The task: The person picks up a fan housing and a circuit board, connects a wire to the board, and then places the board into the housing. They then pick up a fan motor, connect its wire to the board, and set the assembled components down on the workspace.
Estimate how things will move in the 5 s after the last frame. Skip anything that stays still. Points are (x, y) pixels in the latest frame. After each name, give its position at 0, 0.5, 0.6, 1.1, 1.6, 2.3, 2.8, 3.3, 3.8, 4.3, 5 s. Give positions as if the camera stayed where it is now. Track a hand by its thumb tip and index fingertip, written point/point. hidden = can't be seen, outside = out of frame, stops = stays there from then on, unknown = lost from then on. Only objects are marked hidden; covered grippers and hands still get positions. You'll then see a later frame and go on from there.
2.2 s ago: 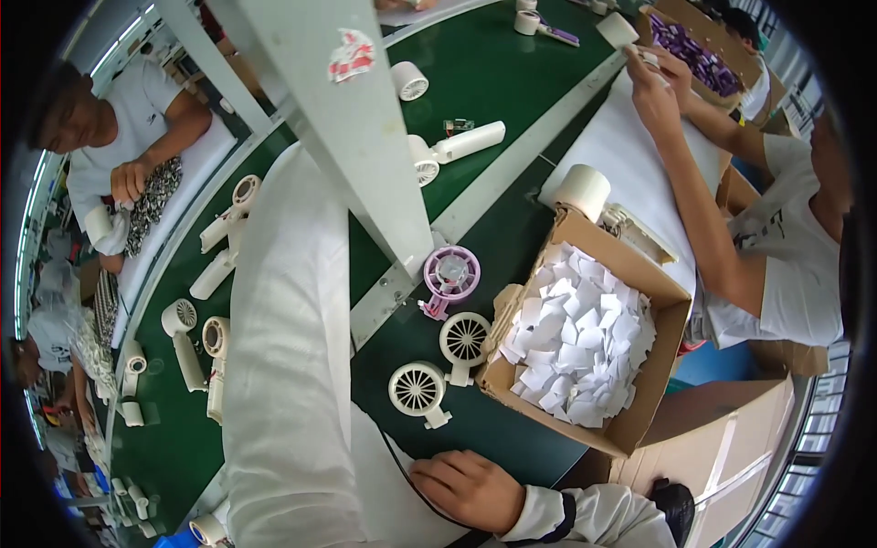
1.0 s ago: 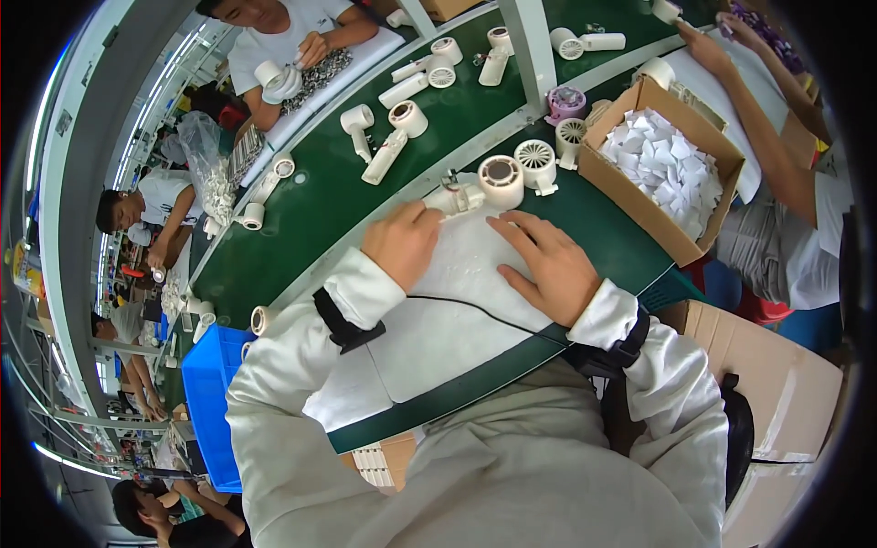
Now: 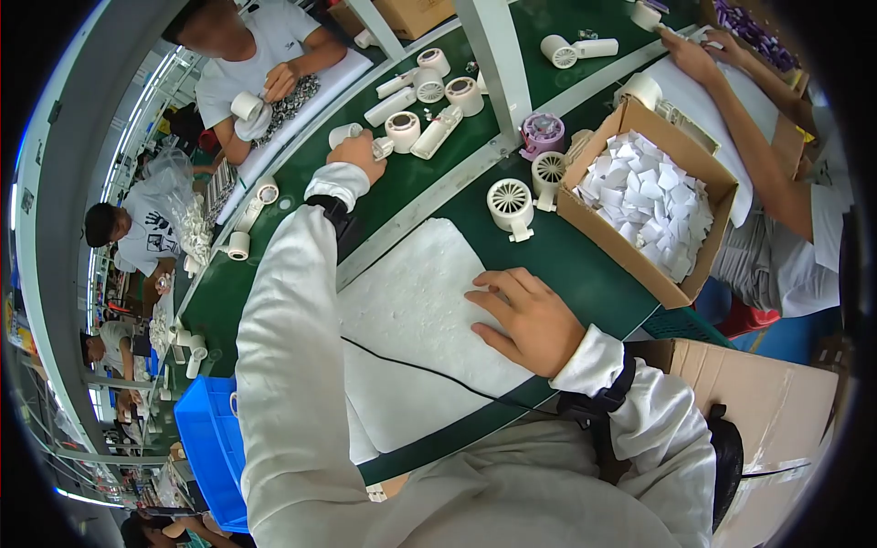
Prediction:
cream fan housing: (396, 134) (430, 96) (426, 93) (437, 88) (438, 73) (291, 216) (208, 310) (166, 337) (167, 361) (165, 374) (165, 374)
left hand: (380, 164)/(365, 145) (414, 110)/(406, 83) (417, 109)/(410, 85) (420, 96)/(417, 74) (414, 80)/(419, 61) (292, 216)/(285, 193) (213, 310)/(206, 297) (181, 339)/(167, 326) (177, 367)/(169, 366) (210, 346)/(203, 349) (233, 291)/(225, 284)
right hand: (483, 327)/(478, 297) (481, 339)/(475, 308) (479, 340)/(473, 309) (482, 339)/(475, 308) (481, 344)/(476, 314) (495, 330)/(482, 303) (503, 325)/(488, 301) (515, 308)/(502, 290) (524, 300)/(516, 288) stops

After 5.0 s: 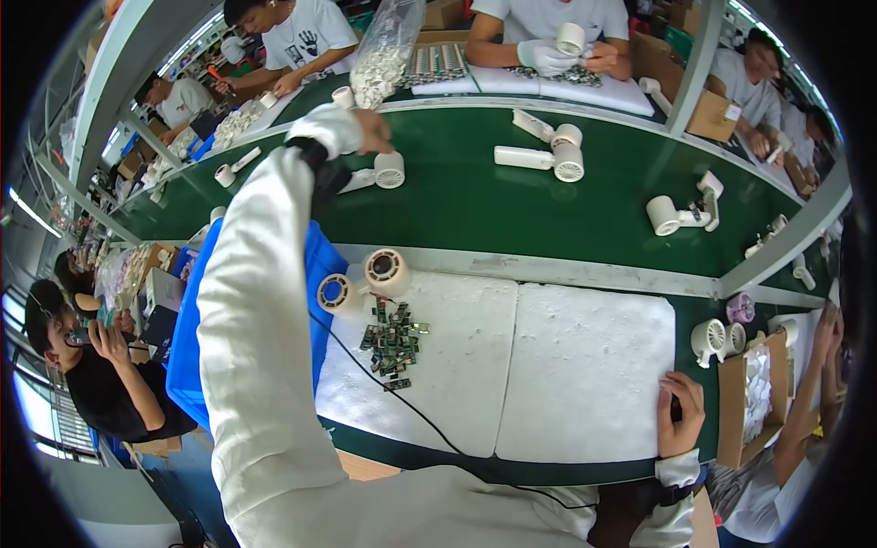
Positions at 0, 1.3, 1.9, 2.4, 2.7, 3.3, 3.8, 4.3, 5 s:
cream fan housing: hidden (607, 413) (601, 433) (602, 439) (606, 438) (602, 440) (613, 440) stops
small green circuit board: hidden hidden hidden hidden hidden (515, 420) (592, 423) (593, 427) (583, 436)
left hand: (389, 158)/(377, 143) (587, 431)/(576, 417) (571, 443)/(564, 436) (478, 397)/(475, 383) (387, 380)/(387, 367) (508, 427)/(527, 413) (581, 428)/(595, 411) (578, 436)/(593, 419) (569, 439)/(589, 428)
right hand: (667, 395)/(667, 386) (621, 426)/(627, 406) (590, 451)/(593, 440) (587, 453)/(591, 444) (589, 451)/(594, 444) (588, 446)/(593, 439) (601, 443)/(603, 434) (601, 444)/(604, 435) (589, 448)/(597, 437)

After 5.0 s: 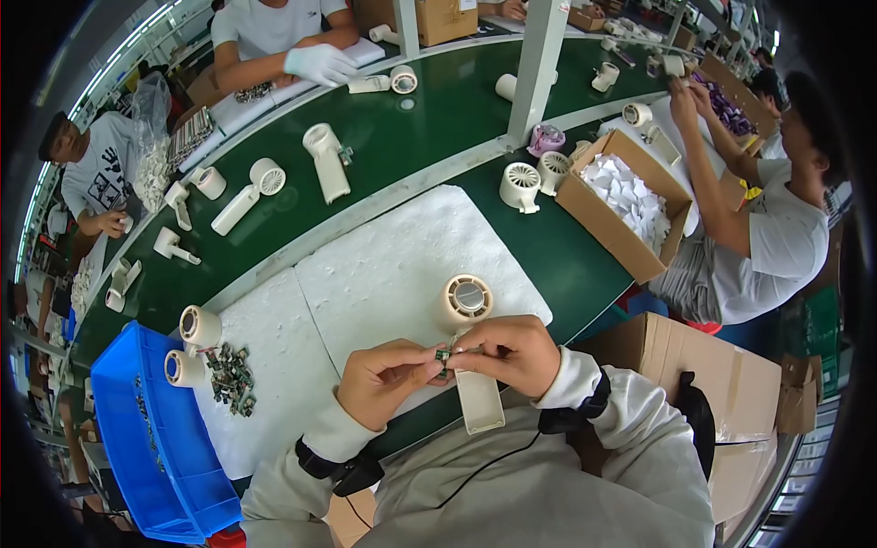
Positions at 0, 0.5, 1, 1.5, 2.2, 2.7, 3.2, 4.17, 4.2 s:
cream fan housing: (473, 345) (464, 332) (467, 336) (455, 339) (367, 122) (371, 98) hidden hidden hidden
cream fan housing: (249, 195) (249, 195) (249, 195) (249, 195) (249, 195) (318, 173) (416, 346) (387, 390) (387, 392)
small green circuit board: (443, 358) (437, 336) (449, 342) (441, 335) hidden hidden hidden hidden hidden
left hand: (431, 370)/(445, 347) (427, 344)/(435, 323) (434, 355)/(445, 331) (426, 355)/(434, 325) (380, 130)/(365, 105) (279, 207)/(271, 194) (407, 391)/(392, 377) (398, 393)/(383, 390) (398, 396)/(383, 391)
right hand: (460, 365)/(459, 351) (463, 353)/(457, 341) (475, 344)/(469, 334) (448, 344)/(450, 339) (462, 312)/(465, 287) (460, 324)/(461, 303) (446, 349)/(423, 322) (408, 372)/(400, 365) (408, 373)/(400, 366)

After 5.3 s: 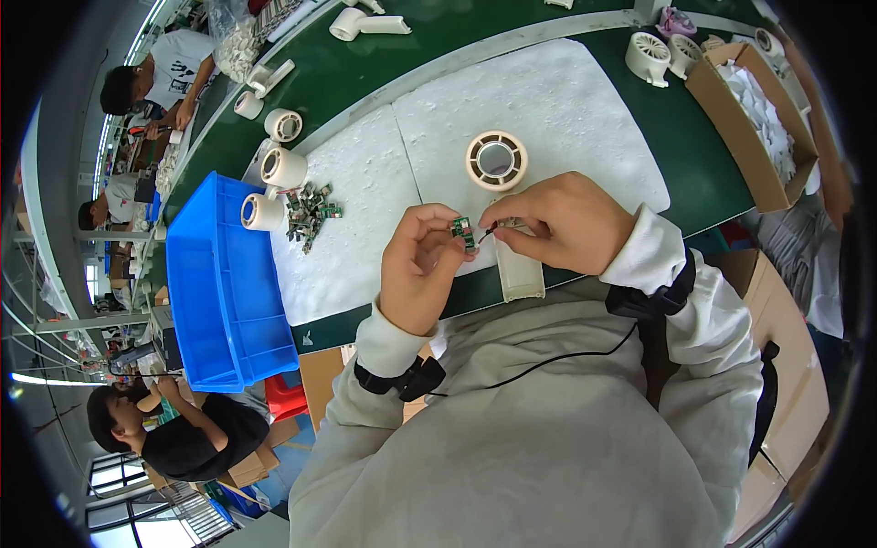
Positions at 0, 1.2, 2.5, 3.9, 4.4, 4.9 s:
cream fan housing: (508, 208) (527, 211) (522, 207) (523, 208) (522, 194) (568, 163)
small green circuit board: (463, 233) (486, 226) (494, 232) (500, 227) (498, 207) (498, 174)
left hand: (463, 242)/(458, 213) (473, 240)/(478, 216) (480, 236)/(493, 210) (490, 244)/(495, 215) (490, 236)/(492, 203) (517, 187)/(492, 123)
right hand: (508, 237)/(499, 228) (512, 235)/(504, 223) (516, 257)/(504, 234) (528, 226)/(523, 210) (512, 226)/(515, 217) (538, 178)/(531, 159)

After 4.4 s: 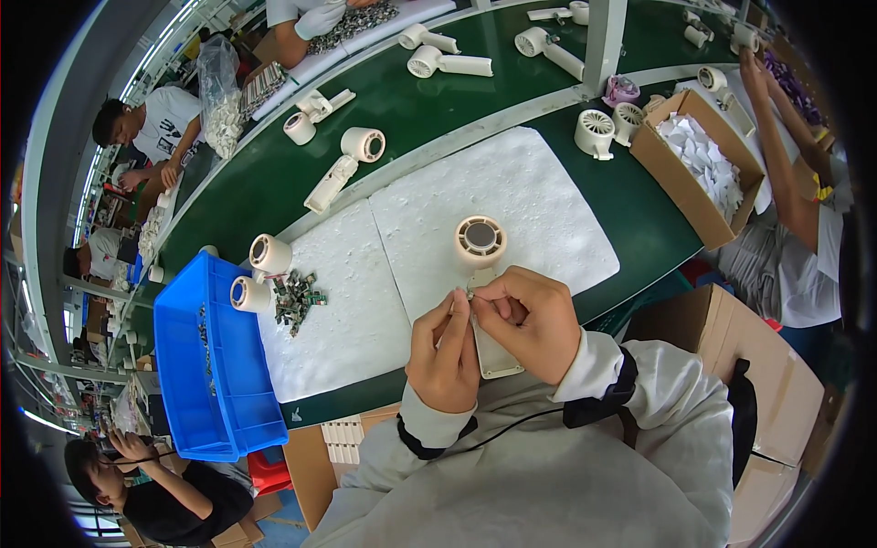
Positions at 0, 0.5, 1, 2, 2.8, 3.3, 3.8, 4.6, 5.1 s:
cream fan housing: (486, 288) (542, 253) (423, 90) (523, 67) (523, 67) (523, 67) (523, 67) (523, 67) hidden
cream fan housing: (447, 62) (447, 62) (447, 62) (468, 222) (477, 268) (504, 276) (518, 276) (514, 265) (521, 269)
small green circuit board: (467, 295) (466, 267) hidden hidden hidden hidden hidden hidden hidden
left hand: (462, 320)/(462, 292) (483, 276)/(459, 220) (417, 95)/(406, 76) (493, 276)/(505, 257) (480, 289)/(464, 282) (386, 299)/(374, 292) (296, 307)/(292, 285) (481, 292)/(498, 273) (471, 267)/(478, 248)
right hand: (481, 310)/(483, 302) (501, 268)/(494, 252) (488, 275)/(493, 254) (531, 229)/(531, 197) (499, 286)/(496, 273) (507, 291)/(506, 283) (512, 291)/(509, 283) (514, 278)/(513, 263) (516, 281)/(512, 265)

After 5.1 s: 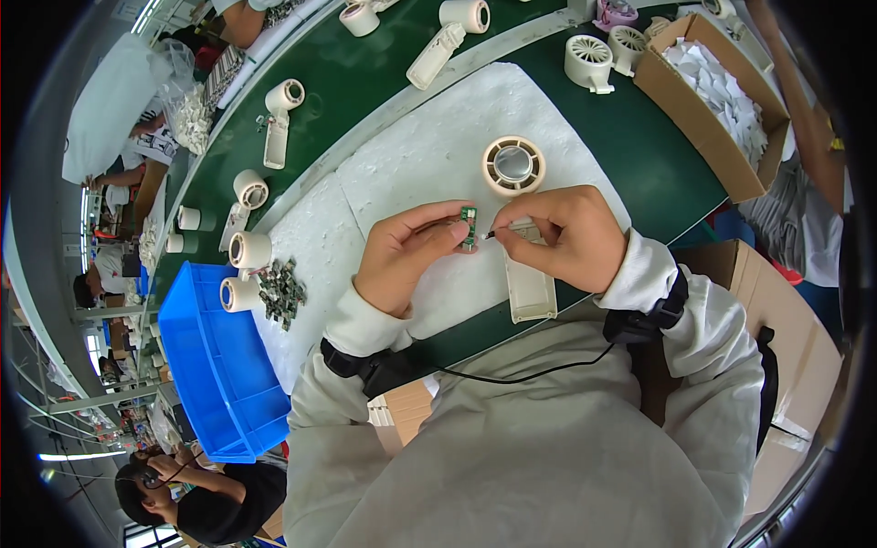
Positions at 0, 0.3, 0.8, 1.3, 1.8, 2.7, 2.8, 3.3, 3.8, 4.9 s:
cream fan housing: (522, 219) (525, 220) (525, 224) (527, 228) (523, 235) (524, 238) (524, 239) (524, 241) (526, 239) (521, 233)
small green circuit board: (469, 227) (483, 240) (488, 241) (488, 241) (476, 235) (484, 246) (485, 245) (486, 243) (492, 252) (490, 251)
left hand: (457, 232)/(464, 208) (475, 249)/(487, 220) (474, 254)/(487, 223) (477, 257)/(485, 223) (469, 253)/(479, 219) (470, 259)/(483, 229) (472, 260)/(483, 230) (471, 253)/(482, 226) (474, 263)/(489, 235) (476, 263)/(489, 236)

